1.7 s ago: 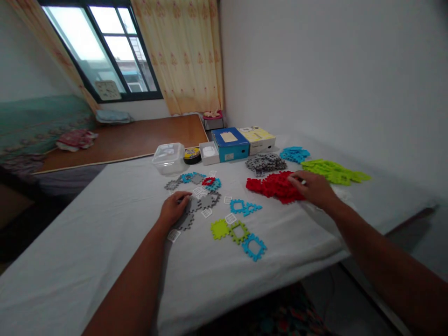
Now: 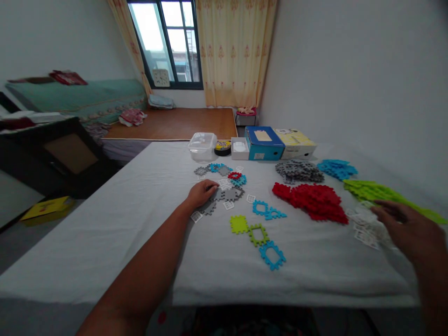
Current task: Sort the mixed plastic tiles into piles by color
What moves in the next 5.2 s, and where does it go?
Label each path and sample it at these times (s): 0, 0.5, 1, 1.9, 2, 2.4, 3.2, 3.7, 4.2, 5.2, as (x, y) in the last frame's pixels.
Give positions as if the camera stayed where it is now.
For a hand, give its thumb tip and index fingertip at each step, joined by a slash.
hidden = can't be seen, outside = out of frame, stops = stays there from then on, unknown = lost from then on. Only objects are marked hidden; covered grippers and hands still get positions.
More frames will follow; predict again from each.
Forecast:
grey square frame tile: (237, 192) (237, 192) (235, 194) hidden hidden hidden (247, 208) stops
grey solid square tile: (230, 195) (230, 195) (230, 195) (231, 210) stops
small white square tile: (251, 199) (251, 199) (251, 199) (251, 199) (251, 199) (251, 199) (251, 199) (251, 199) (251, 199) (277, 195)
small white square tile: (229, 204) (229, 204) (229, 204) hidden hidden hidden (252, 181) (389, 208) hidden hidden
right hand: (372, 208)/(370, 204) (316, 193)/(311, 190) (233, 188)/(229, 185) (225, 196)/(222, 192) (223, 199)/(221, 194) (235, 194)/(231, 188) (246, 186)/(245, 185) (396, 207)/(399, 207) (296, 203)/(291, 196) (277, 200)/(274, 199)

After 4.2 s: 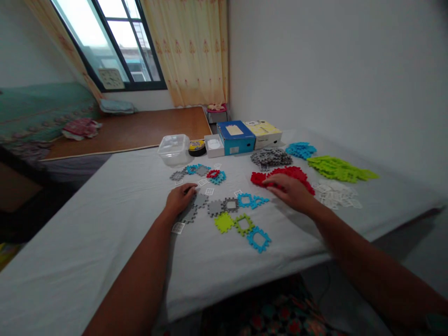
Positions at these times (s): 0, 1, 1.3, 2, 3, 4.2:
blue square frame tile: (245, 200) (245, 200) (245, 200) (254, 200) (298, 153) hidden
blue square frame tile: (259, 240) (259, 240) (259, 240) (259, 240) (259, 240) (261, 217)
small white square tile: (238, 194) (255, 185) (294, 170) hidden hidden hidden
right hand: (273, 188)/(267, 183) (256, 189)/(254, 189) (298, 176)/(296, 173) (260, 203)/(257, 195) (300, 155)/(299, 149) (260, 229)/(251, 208)

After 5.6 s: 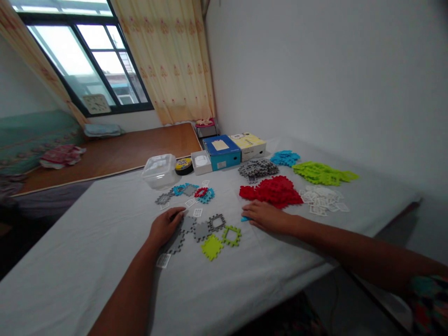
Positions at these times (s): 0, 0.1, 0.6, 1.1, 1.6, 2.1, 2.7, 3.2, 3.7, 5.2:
blue triangle tile: (245, 218) (246, 221) (262, 177) hidden hidden hidden hidden hidden hidden hidden
small red frame tile: (201, 192) (201, 192) (201, 192) (201, 192) (201, 192) (200, 205) hidden hidden hidden hidden
blue square frame tile: (206, 196) (206, 196) (206, 196) (206, 196) (206, 196) (208, 212) (210, 207) (210, 209) (215, 209) hidden
right hand: (250, 222)/(243, 218) (250, 223)/(244, 221) (265, 183)/(261, 178) unknown

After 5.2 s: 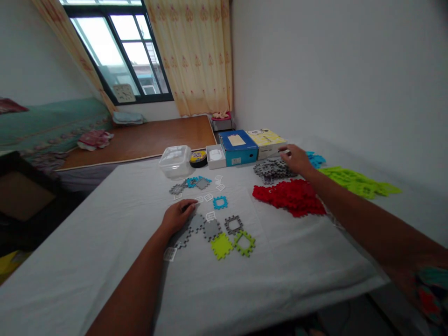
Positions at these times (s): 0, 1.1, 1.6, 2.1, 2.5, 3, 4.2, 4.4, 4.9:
lime green square frame tile: (244, 243) (244, 243) (244, 243) (244, 243) (244, 243) (244, 243) (234, 244) (217, 261) (238, 237)
blue square frame tile: (221, 203) (225, 203) (310, 153) hidden hidden hidden hidden hidden hidden
blue triangle tile: (201, 179) (201, 179) (201, 179) (201, 179) (201, 179) (207, 181) (236, 192) stops
grey solid square tile: (212, 229) (212, 229) (212, 229) (212, 229) (212, 229) (212, 229) (210, 233) (208, 233) (204, 234)
grey solid square tile: (202, 184) (202, 184) (202, 184) (202, 184) (202, 184) (202, 184) (202, 184) (202, 184) (244, 202)
grey square frame tile: (177, 189) (177, 189) (177, 189) (177, 189) (177, 189) (174, 193) (219, 194) stops
grey solid square tile: (183, 238) (183, 238) (183, 238) (183, 238) (183, 238) (183, 238) (183, 236) (196, 218) hidden
left hand: (194, 206)/(196, 203) (194, 205)/(197, 203) (193, 205)/(196, 203) (193, 205)/(196, 203) (184, 199)/(188, 196) (160, 195)/(164, 190) (168, 192)/(177, 191) (190, 200)/(195, 199) (200, 205)/(206, 205)
right hand: (280, 156)/(278, 153) (228, 200)/(227, 195) (309, 152)/(310, 151) unknown

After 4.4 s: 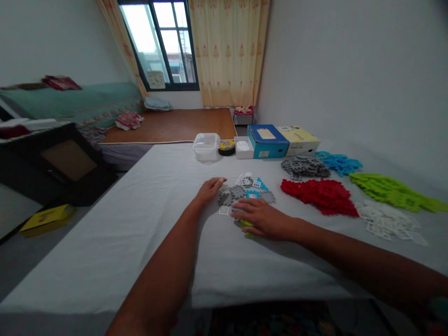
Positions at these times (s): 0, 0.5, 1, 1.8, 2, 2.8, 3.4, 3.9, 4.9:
lime green solid square tile: (246, 224) (253, 216) stops
lime green square frame tile: (251, 233) (270, 217) stops
blue square frame tile: (253, 194) (253, 194) (253, 194) (253, 194) (253, 194) (257, 187) (261, 181) (304, 158) (305, 160)
grey square frame tile: (262, 205) (262, 205) (262, 205) (262, 205) (262, 205) (262, 205) (262, 205) (262, 205) (265, 188)
grey solid square tile: (267, 197) (272, 191) (271, 189) (303, 163) hidden hidden hidden hidden hidden
left hand: (224, 180)/(226, 181) (231, 186)/(234, 188) stops
right hand: (244, 231)/(233, 216) (267, 200)/(263, 195) (268, 200)/(264, 192) (303, 162)/(302, 160) (274, 175)/(271, 171) unknown

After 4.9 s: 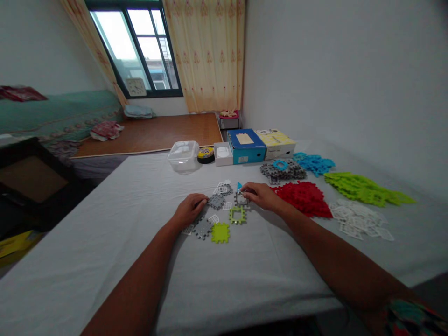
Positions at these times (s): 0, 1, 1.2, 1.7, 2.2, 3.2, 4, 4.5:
grey square frame tile: (242, 199) (242, 198) (241, 201) (283, 159) hidden hidden hidden hidden
grey solid square tile: (216, 202) (216, 202) (216, 202) (216, 202) (223, 204) (235, 200) (282, 163) hidden
right hand: (244, 195)/(241, 193) (245, 204)/(239, 192) (246, 210)/(238, 195) (280, 164)/(286, 158) (233, 202)/(229, 195) (238, 208)/(234, 195) (279, 165)/(281, 160) (291, 161)/(293, 157)

